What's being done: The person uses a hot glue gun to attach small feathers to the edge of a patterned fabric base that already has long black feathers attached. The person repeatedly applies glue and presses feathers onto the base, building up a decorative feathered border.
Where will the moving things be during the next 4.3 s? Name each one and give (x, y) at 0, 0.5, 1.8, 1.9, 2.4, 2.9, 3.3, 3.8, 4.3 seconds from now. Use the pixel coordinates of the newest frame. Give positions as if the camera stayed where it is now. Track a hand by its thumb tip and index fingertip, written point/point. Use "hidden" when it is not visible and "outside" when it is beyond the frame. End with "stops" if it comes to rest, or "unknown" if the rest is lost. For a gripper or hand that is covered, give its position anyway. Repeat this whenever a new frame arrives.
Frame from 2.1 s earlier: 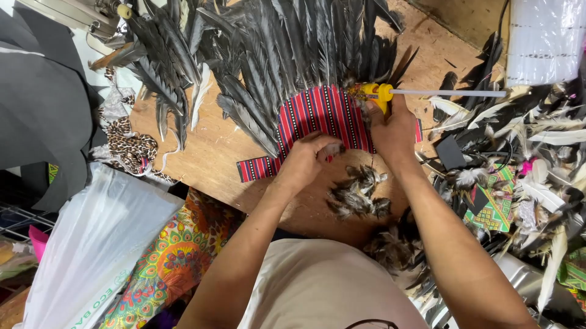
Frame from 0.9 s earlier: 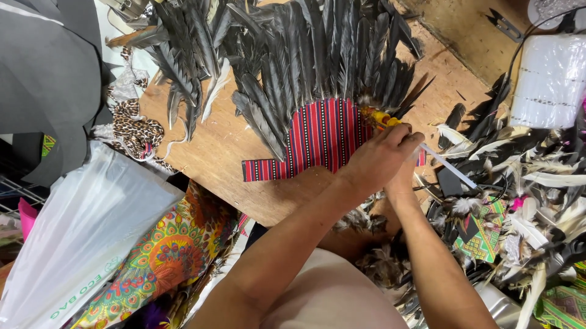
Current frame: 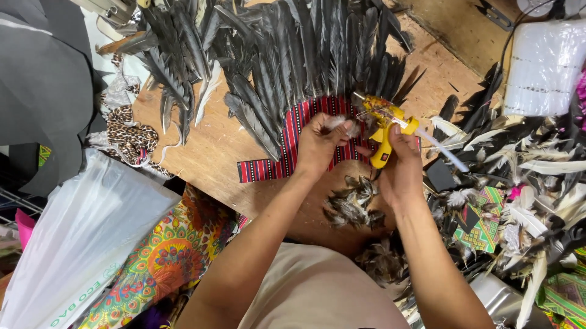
yellow hot glue gun: (388, 119) (400, 137) (402, 170) (403, 174) (405, 178) (405, 178) (410, 178) (411, 156) (414, 160)
small fluffy white feather: (340, 123) (346, 140) (344, 107) (345, 98) (353, 98) (352, 98) (356, 94) stops
small grey-brown feather: hidden hidden (363, 154) (363, 154) (363, 154) (363, 154) (359, 152) (365, 160) (371, 170)
left hand: (350, 122)/(344, 125) (349, 132)/(347, 136) (346, 100)/(343, 98) (348, 91)/(345, 91) (358, 94)/(353, 87) (357, 98)/(351, 87) (355, 164)/(362, 143) (367, 171)/(368, 166) (376, 173)/(370, 156)
right hand: (397, 129)/(388, 124) (409, 142)/(397, 134) (408, 173)/(398, 160) (408, 179)/(400, 167) (411, 186)/(404, 175) (410, 187)/(405, 175) (416, 182)/(407, 171) (414, 164)/(406, 151) (425, 167)/(409, 157)

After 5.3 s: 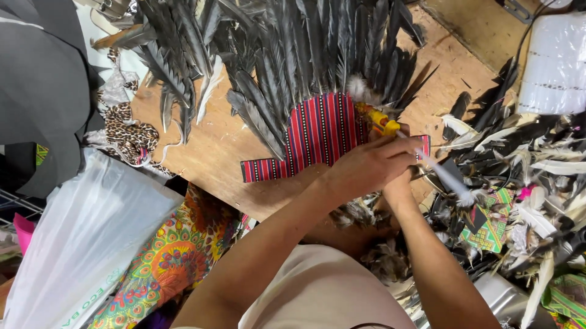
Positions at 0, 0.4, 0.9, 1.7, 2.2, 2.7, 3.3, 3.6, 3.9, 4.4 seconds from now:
yellow hot glue gun: (383, 122) (379, 112) (382, 114) (411, 144) (436, 167) (426, 186) (415, 178) (407, 160) (384, 117) (376, 105)
small grey-brown feather: (361, 152) (351, 144) (335, 96) (359, 89) (361, 91) hidden hidden hidden hidden hidden
small grey-white feather: hidden (362, 166) (362, 166) (362, 166) (362, 166) (369, 174) (383, 196) (360, 170) (317, 116) (345, 92)
left hand: (417, 163)/(417, 160) (351, 147)/(356, 140) (338, 100)/(333, 97) (347, 95)/(352, 91) (363, 154)/(348, 154) (363, 180)/(362, 175) (389, 204)/(388, 189) (360, 164)/(363, 163) (316, 110)/(315, 107) (347, 86)/(350, 81)
right hand: (375, 131)/(379, 130) (367, 121)/(378, 116) (370, 120)/(378, 119) (401, 154)/(403, 156) (428, 175)/(428, 173) (431, 195)/(423, 182) (424, 186)/(408, 176) (410, 169)/(403, 164) (377, 122)/(381, 125) (363, 116)/(373, 113)

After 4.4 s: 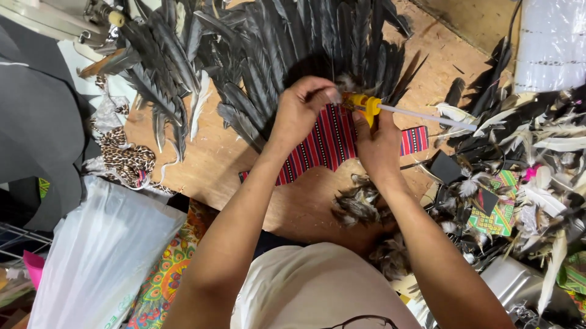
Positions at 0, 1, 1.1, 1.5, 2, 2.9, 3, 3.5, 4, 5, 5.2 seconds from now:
yellow hot glue gun: (366, 104) (368, 111) (367, 110) (376, 112) (397, 134) (449, 159) (458, 166) (484, 209) (472, 210) (446, 210) (447, 211)
small grey-white feather: (332, 95) (314, 112) (299, 107) (322, 93) (343, 89) (367, 99) (367, 99) hidden hidden hidden hidden
left hand: (334, 89)/(336, 84) (312, 108)/(314, 103) (294, 105)/(293, 101) (328, 87)/(326, 85) (339, 87)/(337, 85) (342, 106)/(345, 107) (361, 157)/(360, 154) (374, 177)/(371, 172) (354, 207)/(361, 198) (411, 247)/(406, 220) (414, 224)/(409, 215)
right hand: (354, 117)/(364, 112) (360, 123)/(369, 116) (356, 122)/(367, 116) (369, 121)/(376, 119) (392, 144)/(395, 140) (441, 167)/(440, 160) (451, 174)/(449, 169) (481, 212)/(474, 222) (469, 217)/(462, 209) (458, 212)/(434, 198) (460, 214)/(433, 202)

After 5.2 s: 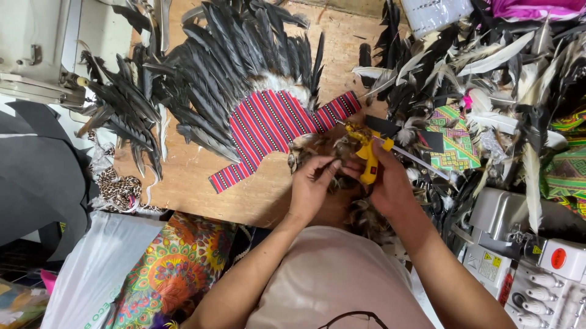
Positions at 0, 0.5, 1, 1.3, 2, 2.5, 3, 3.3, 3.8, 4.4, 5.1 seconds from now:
yellow hot glue gun: (370, 144) (371, 138) (378, 126) (354, 121) (297, 96) (309, 106) (285, 105) (303, 110) (312, 116) (275, 82) (273, 87)
small brown and white feather: (337, 164) (323, 157) (317, 168) (296, 151) (263, 139) (251, 126) (264, 145) (225, 131) (224, 116) (229, 113) (238, 106)
left hand: (341, 162)/(337, 157) (323, 154)/(321, 151) (321, 176)/(323, 169) (299, 151)/(295, 147) (262, 139)/(266, 135) (246, 127)/(247, 124) (261, 145)/(263, 141) (220, 133)/(221, 127) (220, 113)/(220, 112) (224, 110)/(225, 110) (306, 96)/(320, 93)
right hand: (375, 140)/(362, 143) (374, 141)/(366, 141) (381, 131)/(373, 129) (355, 127)/(351, 124) (300, 101)/(299, 98) (309, 112)/(309, 109) (289, 108)/(285, 102) (304, 112)/(300, 108) (310, 119)/(309, 117) (273, 86)/(277, 89) (273, 91)/(275, 84)

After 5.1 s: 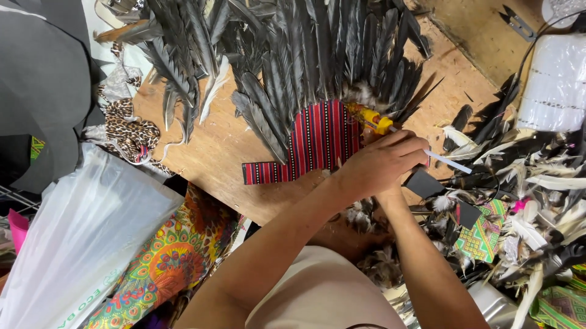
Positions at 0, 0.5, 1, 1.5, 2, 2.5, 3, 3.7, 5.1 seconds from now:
yellow hot glue gun: (375, 121) (382, 116) (380, 116) (400, 133) (408, 142) (422, 155) (464, 196) (507, 247) (447, 196)
small brown and white feather: (328, 122) (342, 123) (320, 102) (343, 97) (347, 97) (347, 95) (372, 104) hidden hidden
small brown and white feather: hidden hidden hidden hidden hidden hidden hidden (379, 192) (344, 186)
left hand: (404, 149)/(424, 158) (337, 125)/(341, 120) (326, 101)/(324, 96) (346, 94)/(345, 88) (346, 94)/(343, 87) (346, 97)/(341, 89) (340, 107)/(346, 113) (388, 193)/(386, 189) (345, 173)/(345, 172)
right hand: (376, 128)/(380, 120) (375, 124)/(378, 125) (375, 120)/(380, 120) (397, 140)/(392, 140) (402, 148)/(405, 163) (418, 159)/(409, 164) (466, 201)/(452, 198) (516, 256)/(499, 240) (445, 204)/(436, 199)

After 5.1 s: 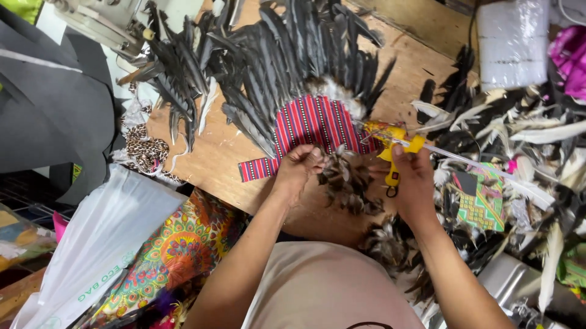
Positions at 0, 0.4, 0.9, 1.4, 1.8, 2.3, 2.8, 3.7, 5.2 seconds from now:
yellow hot glue gun: (399, 140) (341, 96) (331, 92) (332, 93) (332, 94) (346, 94) (355, 98) (364, 98) (389, 112)
small brown and white feather: (322, 161) (289, 113) (284, 109) (279, 104) (276, 101) (302, 91) (305, 90) (307, 90) (310, 81)
left hand: (320, 149)/(321, 149) (280, 110)/(279, 111) (332, 111)/(341, 104) (350, 114)/(359, 110) (270, 98)/(270, 100) (305, 87)/(302, 86) (306, 87)/(306, 84) (306, 94)/(302, 93) (306, 62)/(295, 49)
right hand: (397, 146)/(394, 147) (337, 102)/(342, 105) (326, 99)/(333, 97) (335, 116)/(341, 102) (325, 104)/(331, 96) (343, 100)/(342, 105) (350, 104)/(350, 106) (358, 104)/(358, 106) (383, 117)/(384, 120)

